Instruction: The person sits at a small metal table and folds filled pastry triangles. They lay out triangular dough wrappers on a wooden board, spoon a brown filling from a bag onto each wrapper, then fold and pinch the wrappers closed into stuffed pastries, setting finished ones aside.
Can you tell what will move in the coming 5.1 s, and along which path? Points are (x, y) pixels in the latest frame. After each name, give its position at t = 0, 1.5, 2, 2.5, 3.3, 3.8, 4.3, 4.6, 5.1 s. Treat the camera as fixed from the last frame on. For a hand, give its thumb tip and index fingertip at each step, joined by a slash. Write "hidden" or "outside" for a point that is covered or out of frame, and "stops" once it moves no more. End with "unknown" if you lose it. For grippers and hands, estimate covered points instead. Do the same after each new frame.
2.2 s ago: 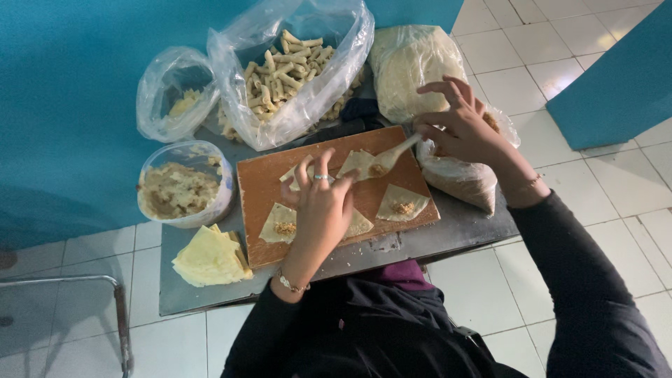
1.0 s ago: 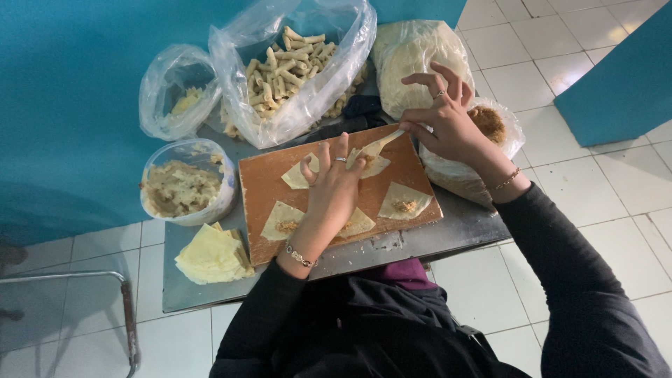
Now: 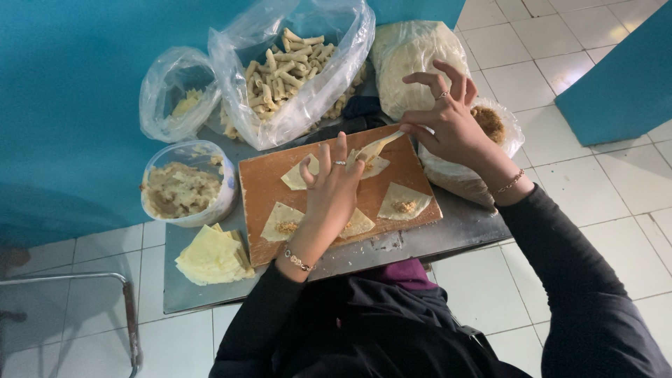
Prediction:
white plastic spoon: (378, 145) (477, 124) (471, 125) (492, 119) (340, 147) (330, 156) (330, 155) (333, 153) (361, 138)
left hand: (347, 177)/(360, 159) (343, 176)/(353, 160) (358, 169)/(334, 193) (342, 162)/(323, 175) (290, 195)/(308, 173) (298, 189)/(314, 172) (297, 190)/(309, 171) (291, 195)/(303, 177) (302, 185)/(293, 189)
right hand: (404, 133)/(408, 132) (492, 121)/(499, 129) (493, 119)/(500, 120) (529, 105)/(529, 113) (369, 126)/(371, 129) (353, 142)/(357, 140) (353, 141)/(357, 140) (357, 137)/(360, 141) (399, 125)/(395, 128)

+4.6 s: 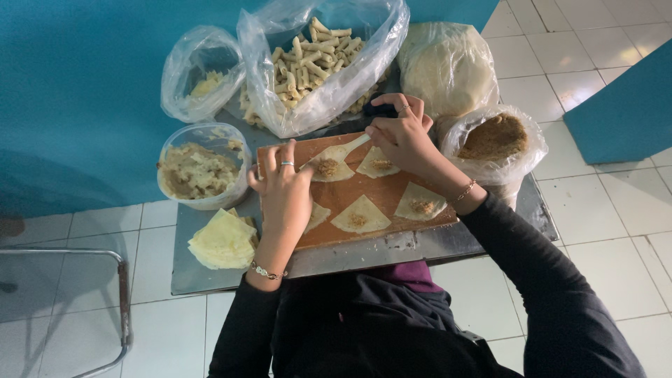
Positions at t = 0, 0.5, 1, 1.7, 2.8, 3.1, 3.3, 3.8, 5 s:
white plastic spoon: (346, 148) (377, 135) (512, 139) (490, 144) stops
left hand: (298, 186)/(312, 169) (311, 177)/(302, 180) (340, 221)/(333, 214) (344, 220)/(335, 210) (353, 214)/(355, 198) (359, 218)/(361, 197) (359, 219)/(361, 200) (357, 220)/(366, 198) (358, 241)/(358, 221)
right hand: (370, 134)/(373, 138) (415, 126)/(411, 128) (552, 150)/(545, 156) (391, 225)/(401, 214) (374, 221)/(384, 206) (371, 224)/(386, 204) (373, 225)/(391, 199) (369, 228)/(375, 207) (376, 224)/(376, 216)

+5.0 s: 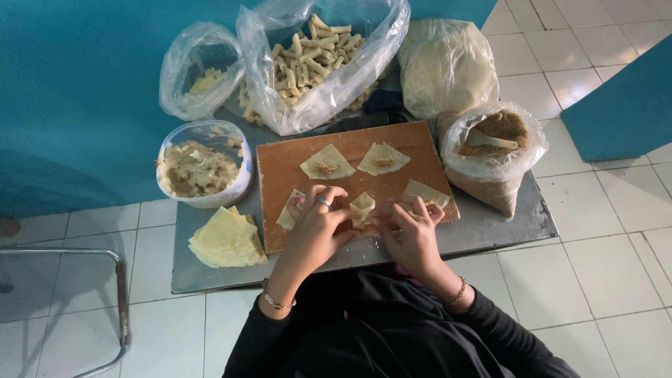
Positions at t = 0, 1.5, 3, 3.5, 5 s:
dough wrapper with filling: (362, 209) (363, 207) (361, 203) (362, 202) (361, 183)
left hand: (359, 239)/(358, 219) (362, 222)/(358, 215) (356, 215)/(359, 205) (351, 212)/(363, 198) (299, 217)/(304, 192)
right hand: (376, 222)/(376, 214) (376, 216)/(377, 208) (364, 216)/(367, 208) (367, 213)/(369, 200) (367, 191)/(367, 179)

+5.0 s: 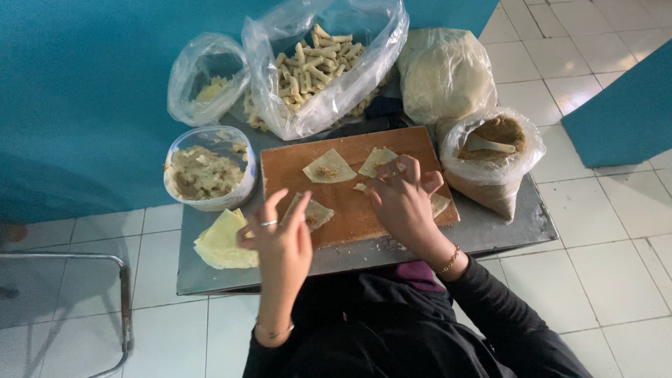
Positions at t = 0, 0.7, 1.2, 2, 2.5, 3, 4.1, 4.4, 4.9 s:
dough wrapper with filling: (313, 214) (313, 214) (306, 217) (303, 214) (305, 209) (302, 208) (299, 209) stops
left hand: (301, 221)/(307, 197) (293, 218)/(286, 215) (290, 221)/(287, 222) (295, 223)/(292, 220) (307, 218)/(305, 200) (308, 222)/(306, 198) (310, 233)/(313, 218) (305, 219)/(303, 219) (294, 220)/(298, 211)
right hand: (368, 196)/(369, 184) (356, 42)/(349, 20) (335, 213)/(341, 202) (330, 218)/(326, 211) (324, 218)/(324, 182) (318, 228)/(319, 192) (327, 219)/(318, 213) (318, 226)/(314, 208) (314, 220)/(313, 210)

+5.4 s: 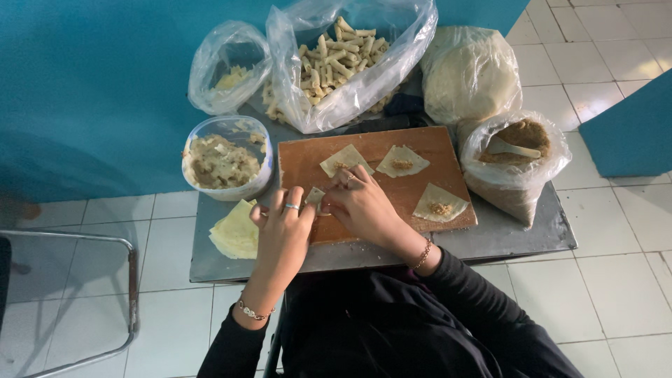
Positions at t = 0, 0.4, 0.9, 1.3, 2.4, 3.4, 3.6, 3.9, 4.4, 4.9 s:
dough wrapper with filling: (316, 201) (318, 203) (317, 198) (315, 199) (316, 196) (315, 194) (314, 191) (313, 188) (311, 178) (313, 196)
left hand: (302, 223)/(310, 213) (313, 217)/(312, 212) (299, 217)/(306, 210) (304, 218)/(313, 211) (313, 210)/(308, 205) (302, 215)/(306, 200) (299, 215)/(303, 206) (300, 208)/(303, 196) (293, 205)/(303, 182) (287, 208)/(290, 188)
right hand: (329, 210)/(327, 207) (337, 212)/(330, 204) (328, 216)/(323, 208) (324, 209)/(321, 204) (327, 209)/(322, 201) (335, 210)/(319, 193) (333, 206)/(316, 187) (334, 205)/(315, 183) (327, 192)/(313, 175) (328, 196)/(316, 186)

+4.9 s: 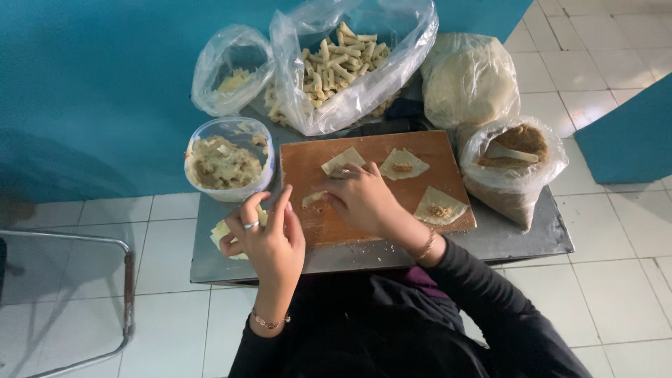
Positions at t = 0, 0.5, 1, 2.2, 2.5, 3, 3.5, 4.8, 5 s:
dough wrapper with filling: (439, 208) (439, 208) (439, 208) (468, 208) (470, 200) (466, 198) (456, 196) stops
left hand: (286, 210)/(290, 191) (327, 216)/(331, 201) (385, 213)/(377, 208) (419, 211)/(429, 193) (426, 218)/(436, 195) (425, 220)/(435, 196) (414, 226)/(422, 207) (416, 230)/(416, 214) (418, 228)/(421, 208)
right hand: (327, 199)/(315, 189) (332, 105)/(334, 50) (448, 196)/(449, 183) (445, 210)/(453, 208) (438, 216)/(447, 198) (436, 223)/(442, 194) stops

